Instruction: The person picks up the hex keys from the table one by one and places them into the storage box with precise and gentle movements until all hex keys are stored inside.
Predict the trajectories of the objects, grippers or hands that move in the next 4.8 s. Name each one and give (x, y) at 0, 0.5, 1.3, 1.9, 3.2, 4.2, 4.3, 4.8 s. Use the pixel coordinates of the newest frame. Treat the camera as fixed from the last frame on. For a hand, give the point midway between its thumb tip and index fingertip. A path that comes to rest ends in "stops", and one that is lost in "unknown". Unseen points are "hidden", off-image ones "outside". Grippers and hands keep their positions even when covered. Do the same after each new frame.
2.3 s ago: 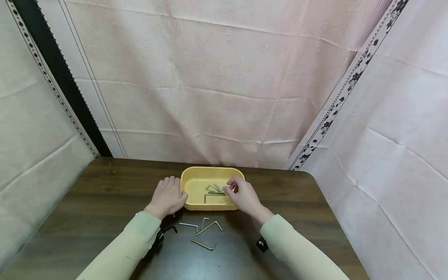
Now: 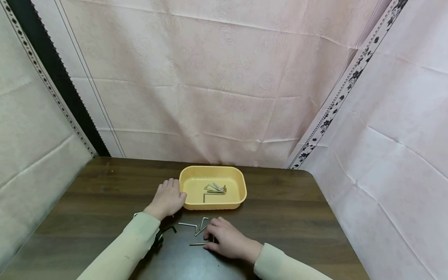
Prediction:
brass-toned hex key: (200, 244) (202, 245) (216, 201) (217, 188) (213, 199) stops
right hand: (204, 243) (204, 242) (219, 203) (219, 188) (213, 197) (215, 203) (214, 208) (210, 226)

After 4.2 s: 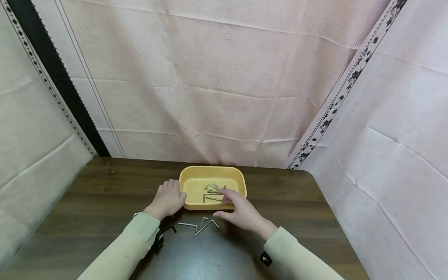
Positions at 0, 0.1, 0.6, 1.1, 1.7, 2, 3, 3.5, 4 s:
long brass-toned hex key: (205, 226) (205, 226) (205, 226) (205, 226) (205, 232) (205, 234) (206, 237) (213, 213) (219, 193)
right hand: (214, 203) (214, 208) (210, 226) (207, 230) (205, 234) (208, 236) (211, 234) (218, 212) (224, 194)

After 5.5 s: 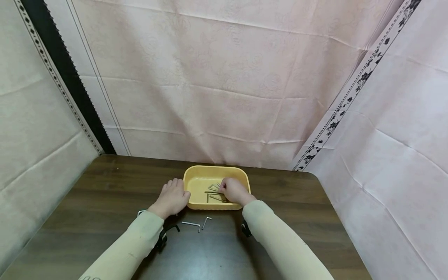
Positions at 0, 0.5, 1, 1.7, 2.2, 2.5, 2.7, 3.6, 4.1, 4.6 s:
small silver hex key: (206, 222) (206, 222) (206, 222) (206, 222) (206, 222) (206, 227) (207, 230) (205, 237) (208, 238) (220, 217)
right hand: (219, 191) (217, 188) (215, 199) (207, 221) (203, 224) (204, 229) (205, 232) (206, 236) (209, 237) (221, 218)

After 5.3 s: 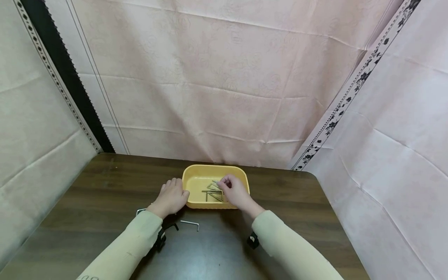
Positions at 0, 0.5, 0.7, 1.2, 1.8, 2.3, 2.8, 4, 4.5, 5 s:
silver hex key: (192, 222) (192, 222) (192, 222) (192, 222) (192, 222) (192, 222) (192, 222) (193, 227) (198, 234) (200, 235)
right hand: (219, 185) (223, 181) (223, 182) (225, 178) (214, 189) (204, 212) (201, 225) (198, 229) (201, 233) (203, 234)

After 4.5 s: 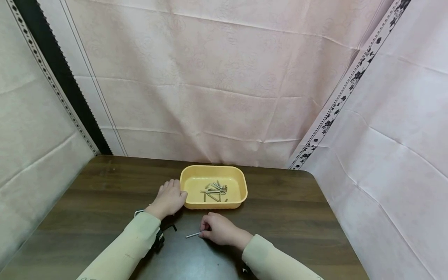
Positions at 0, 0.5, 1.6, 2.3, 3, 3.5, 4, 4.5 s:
silver hex key: (197, 234) (199, 236) (211, 202) (216, 196) hidden hidden hidden hidden
left hand: (181, 190) (181, 191) (181, 191) (180, 190) (180, 191) (174, 197) (165, 214) (164, 225)
right hand: (200, 233) (202, 234) (214, 202) (216, 194) (239, 178) (242, 188) (243, 191) (244, 192)

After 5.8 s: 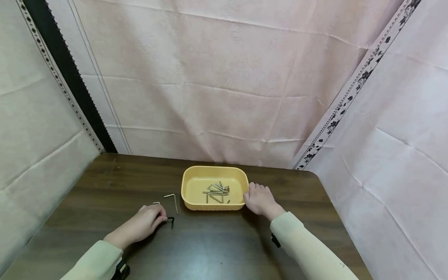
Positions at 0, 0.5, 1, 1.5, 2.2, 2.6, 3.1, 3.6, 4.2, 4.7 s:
black hex key: (168, 219) (167, 204) (179, 193) (199, 187) (202, 192) (201, 195) stops
left hand: (164, 219) (163, 205) (176, 194) (197, 188) (201, 192) (200, 190) (182, 183) (159, 198) (154, 204) (147, 207)

